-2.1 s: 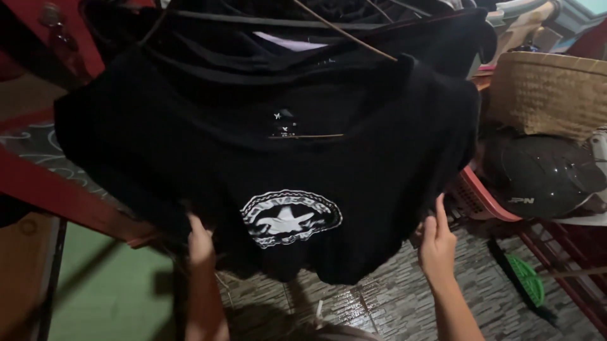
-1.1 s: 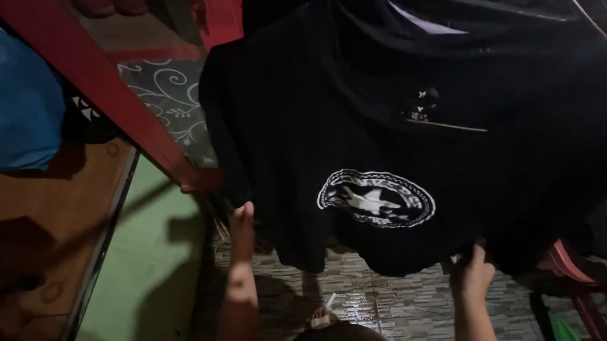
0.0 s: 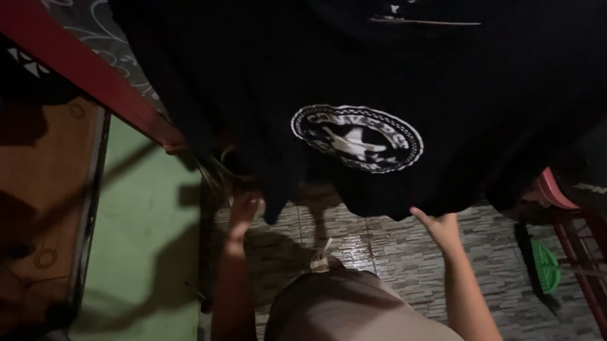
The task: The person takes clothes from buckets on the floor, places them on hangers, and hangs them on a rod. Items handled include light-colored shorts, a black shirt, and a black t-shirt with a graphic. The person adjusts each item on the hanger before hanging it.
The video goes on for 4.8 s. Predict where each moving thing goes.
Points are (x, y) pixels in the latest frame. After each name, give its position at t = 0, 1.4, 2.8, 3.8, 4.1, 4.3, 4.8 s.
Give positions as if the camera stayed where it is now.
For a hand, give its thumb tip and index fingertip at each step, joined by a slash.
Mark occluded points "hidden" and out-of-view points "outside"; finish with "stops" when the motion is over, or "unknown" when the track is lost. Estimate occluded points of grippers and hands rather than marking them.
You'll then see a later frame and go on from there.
black t-shirt with round star logo: (356, 118) (331, 99) (320, 110) stops
left hand: (262, 196)/(261, 196) (386, 150)/(370, 152) (338, 221)/(330, 194) outside outside outside outside
right hand: (414, 211)/(429, 191) (410, 207)/(409, 210) (398, 213)/(412, 205) outside outside outside outside

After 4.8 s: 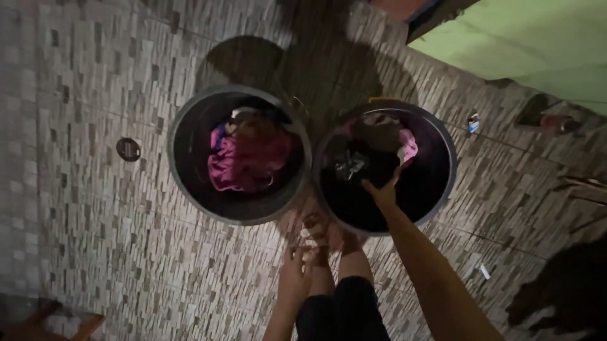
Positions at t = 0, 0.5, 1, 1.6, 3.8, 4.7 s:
black t-shirt with white graphic print: (370, 175) (374, 221) (416, 305) outside outside outside
left hand: (313, 257)/(313, 249) (331, 244)/(333, 233) (355, 237)/(371, 232) outside outside outside
right hand: (367, 183)/(399, 167) (397, 231)/(388, 229) outside outside outside outside

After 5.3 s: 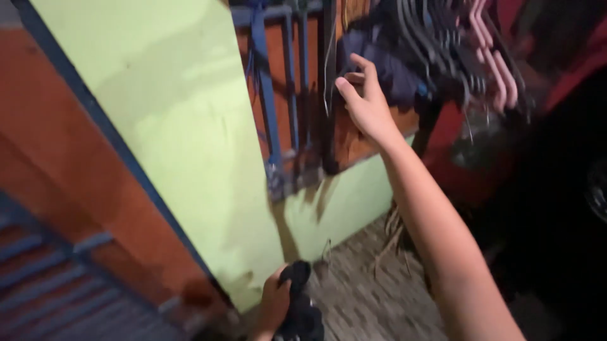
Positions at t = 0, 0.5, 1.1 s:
black t-shirt with white graphic print: (302, 308) (272, 238) (274, 250)
thin wire hanger: (329, 66) (331, 54) (347, 78)
left hand: (288, 284)/(292, 268) (269, 233)/(269, 219) (264, 243)/(265, 230)
right hand: (341, 85)/(353, 61) (327, 22)/outside (332, 40)/(322, 21)

